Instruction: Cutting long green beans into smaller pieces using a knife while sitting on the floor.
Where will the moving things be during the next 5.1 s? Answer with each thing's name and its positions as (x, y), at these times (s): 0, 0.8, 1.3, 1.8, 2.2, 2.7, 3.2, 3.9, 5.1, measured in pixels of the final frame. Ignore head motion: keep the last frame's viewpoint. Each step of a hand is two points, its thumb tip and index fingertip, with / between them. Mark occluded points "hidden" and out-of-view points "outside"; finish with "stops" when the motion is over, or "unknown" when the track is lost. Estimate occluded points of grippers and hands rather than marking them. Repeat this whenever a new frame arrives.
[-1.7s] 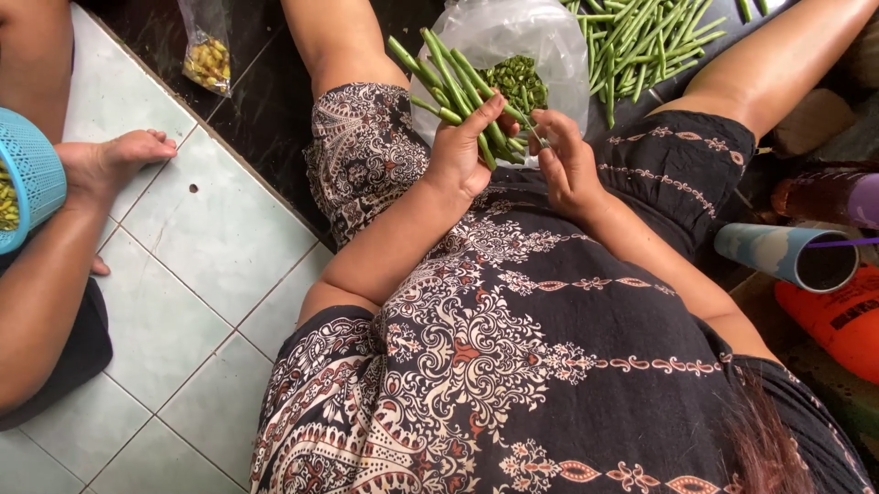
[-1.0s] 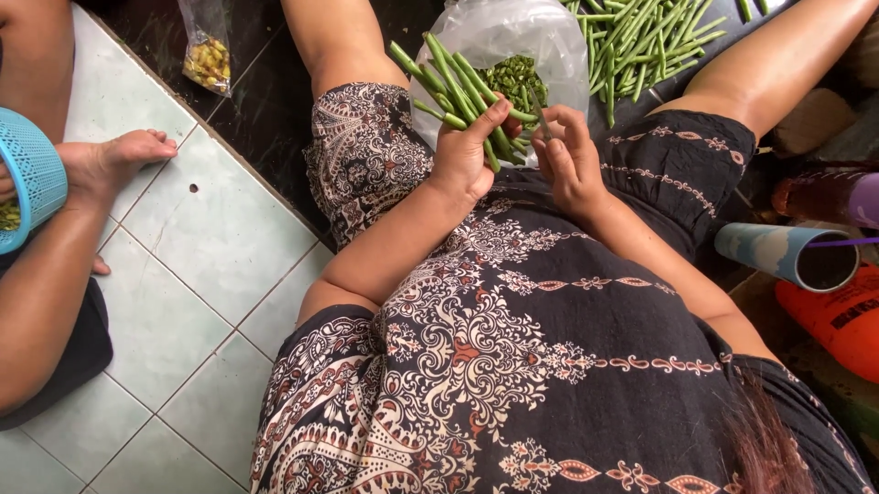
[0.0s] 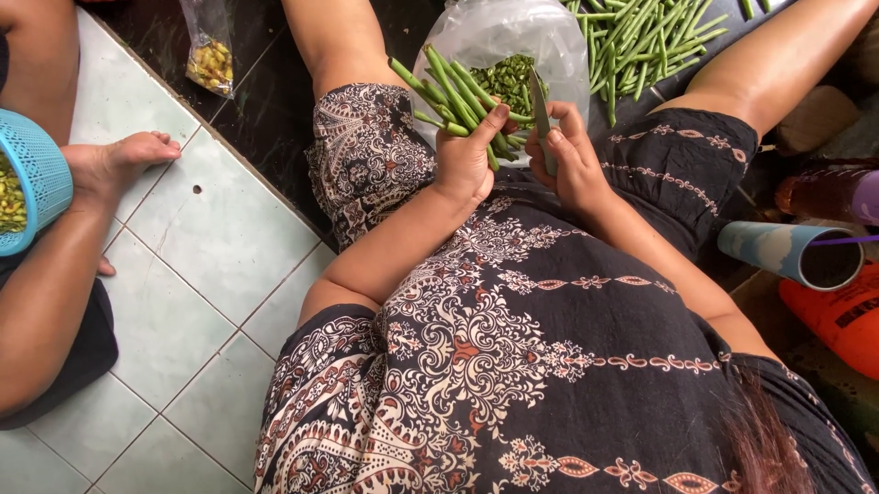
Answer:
small knife: (543, 121) (521, 135) (554, 104) (546, 113) (543, 117) (533, 133) (543, 96) (727, 32) (521, 134)
left hand: (502, 105)/(491, 99) (510, 115)/(496, 106) (500, 142)/(501, 133) (486, 139)/(487, 130) (487, 147)/(490, 137) (488, 157)/(495, 141) (495, 126)/(491, 122) (502, 116)/(497, 116) (487, 100)/(483, 101)
right hand: (553, 129)/(538, 112) (537, 143)/(518, 140) (560, 112)/(541, 102) (556, 123)/(539, 105) (554, 124)/(542, 117) (552, 136)/(526, 127) (536, 118)/(539, 78) (688, 38)/outside (526, 146)/(514, 106)

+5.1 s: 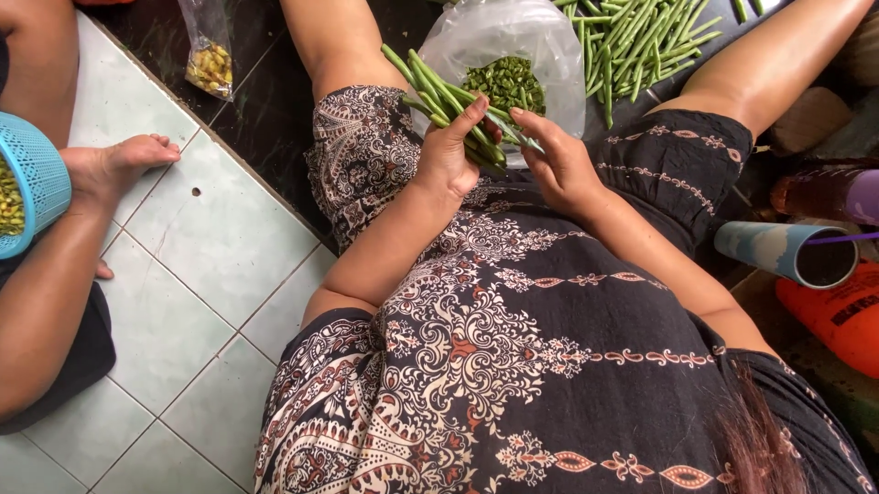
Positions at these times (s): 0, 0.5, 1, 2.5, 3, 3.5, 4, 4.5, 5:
bunch of long green beans: (450, 108) (451, 103) (455, 109) (451, 108) (442, 104) (448, 105) (458, 109) (467, 107) (468, 115)
small knife: (519, 134) (523, 131) (522, 127) (585, 89) (524, 123) (526, 120) (526, 117) (504, 138) (545, 64)
left hand: (485, 101)/(481, 102) (485, 102)/(481, 103) (492, 105)/(484, 110) (491, 117)/(491, 114) (479, 100)/(472, 101) (482, 104)/(476, 108) (492, 111)/(485, 114) (498, 130)/(498, 119) (491, 148)/(500, 140)
right hand: (524, 147)/(512, 107) (531, 144)/(518, 104) (532, 142)/(522, 110) (553, 97)/(565, 72) (539, 137)/(524, 98) (536, 133)/(520, 106) (538, 133)/(523, 117) (518, 141)/(499, 137) (553, 81)/(533, 72)

